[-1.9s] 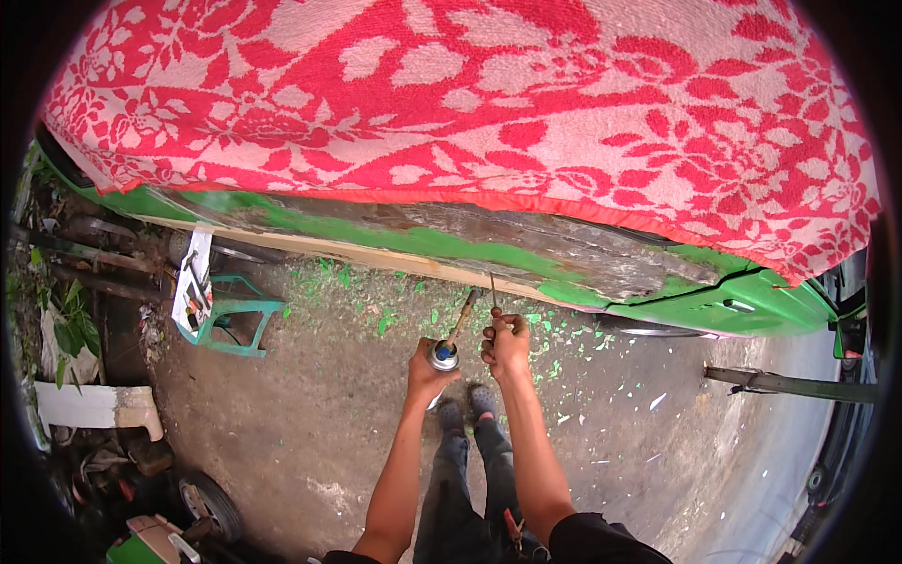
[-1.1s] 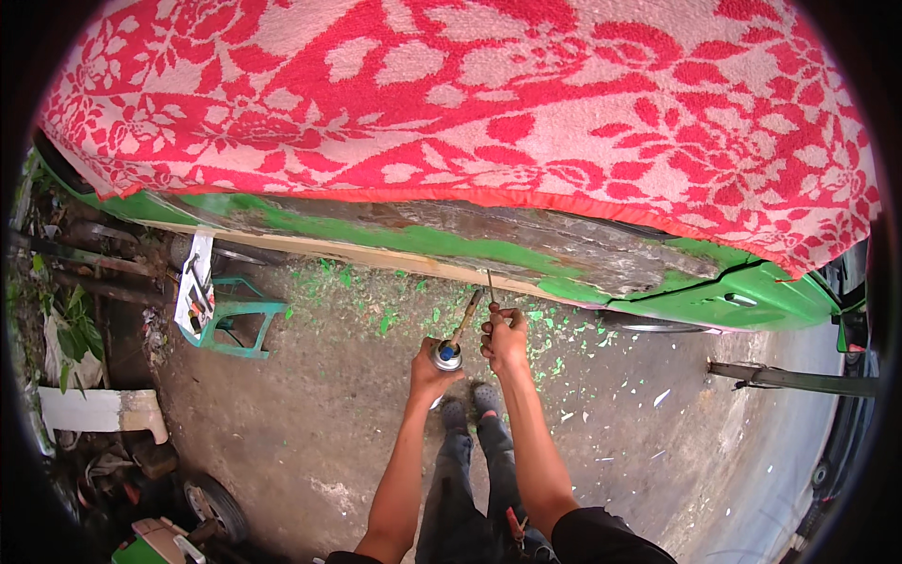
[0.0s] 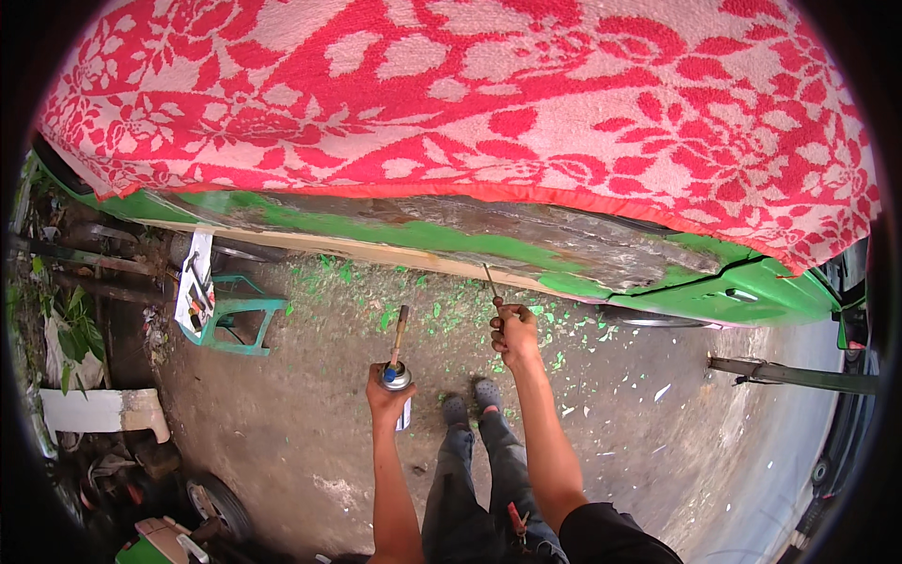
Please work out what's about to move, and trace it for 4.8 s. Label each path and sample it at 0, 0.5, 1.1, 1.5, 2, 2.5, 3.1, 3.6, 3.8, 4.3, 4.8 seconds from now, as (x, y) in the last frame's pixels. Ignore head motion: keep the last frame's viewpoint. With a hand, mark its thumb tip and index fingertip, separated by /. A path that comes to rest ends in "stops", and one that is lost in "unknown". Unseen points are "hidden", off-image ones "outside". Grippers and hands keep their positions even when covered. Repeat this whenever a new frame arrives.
gas canister blowtorch: (395, 374) (388, 378) (379, 379) (396, 374) (424, 370) (471, 340) (463, 344) (448, 355) (438, 364) (457, 358) (488, 344)
thin metal scraper tool: (495, 293) (461, 287) (485, 294) (516, 301) (524, 302) (526, 303) (514, 303) (506, 300) (499, 296) (527, 305) (537, 305)
left hand: (416, 385)/(393, 371) (409, 388)/(385, 374) (399, 391)/(377, 375) (412, 388)/(393, 371) (440, 385)/(420, 365) (486, 357)/(467, 339) (478, 357)/(457, 342) (465, 369)/(443, 350) (456, 378)/(435, 360) (471, 372)/(452, 353) (501, 361)/(483, 341)
right hand: (500, 309)/(505, 307) (460, 303)/(466, 300) (485, 309)/(492, 309) (512, 306)/(517, 307) (526, 318)/(524, 315) (530, 320)/(524, 322) (517, 316)/(512, 320) (508, 316)/(503, 318) (501, 311)/(497, 311) (534, 324)/(525, 328) (541, 324)/(533, 324)

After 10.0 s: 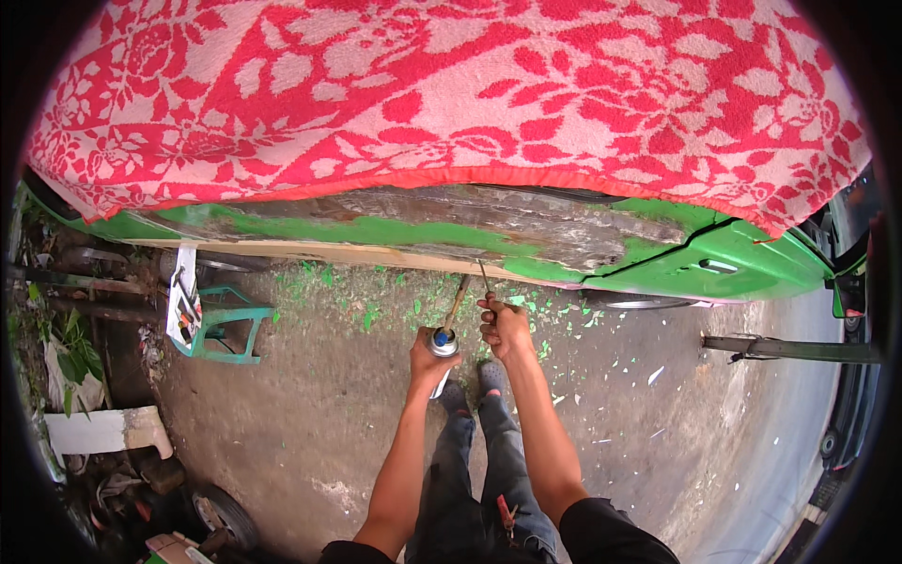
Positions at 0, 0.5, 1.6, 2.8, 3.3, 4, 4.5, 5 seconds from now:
gas canister blowtorch: (444, 340) (444, 340) (435, 336) (433, 338) (430, 348) (427, 349) (419, 360) (417, 401)
thin metal scraper tool: (488, 289) (483, 290) (484, 286) (481, 281) (483, 290) (517, 282) (466, 273) (506, 350)
left hand: (461, 353)/(439, 336) (458, 352)/(437, 335) (451, 350)/(431, 333) (451, 352)/(431, 335) (445, 361)/(424, 343) (444, 362)/(424, 345) (439, 372)/(415, 356) (438, 414)/(409, 395)
right hand: (490, 301)/(487, 300) (484, 302)/(480, 302) (485, 301)/(481, 300) (484, 296)/(478, 296) (485, 303)/(481, 302) (514, 289)/(510, 290) (474, 277)/(466, 280) (520, 359)/(508, 364)

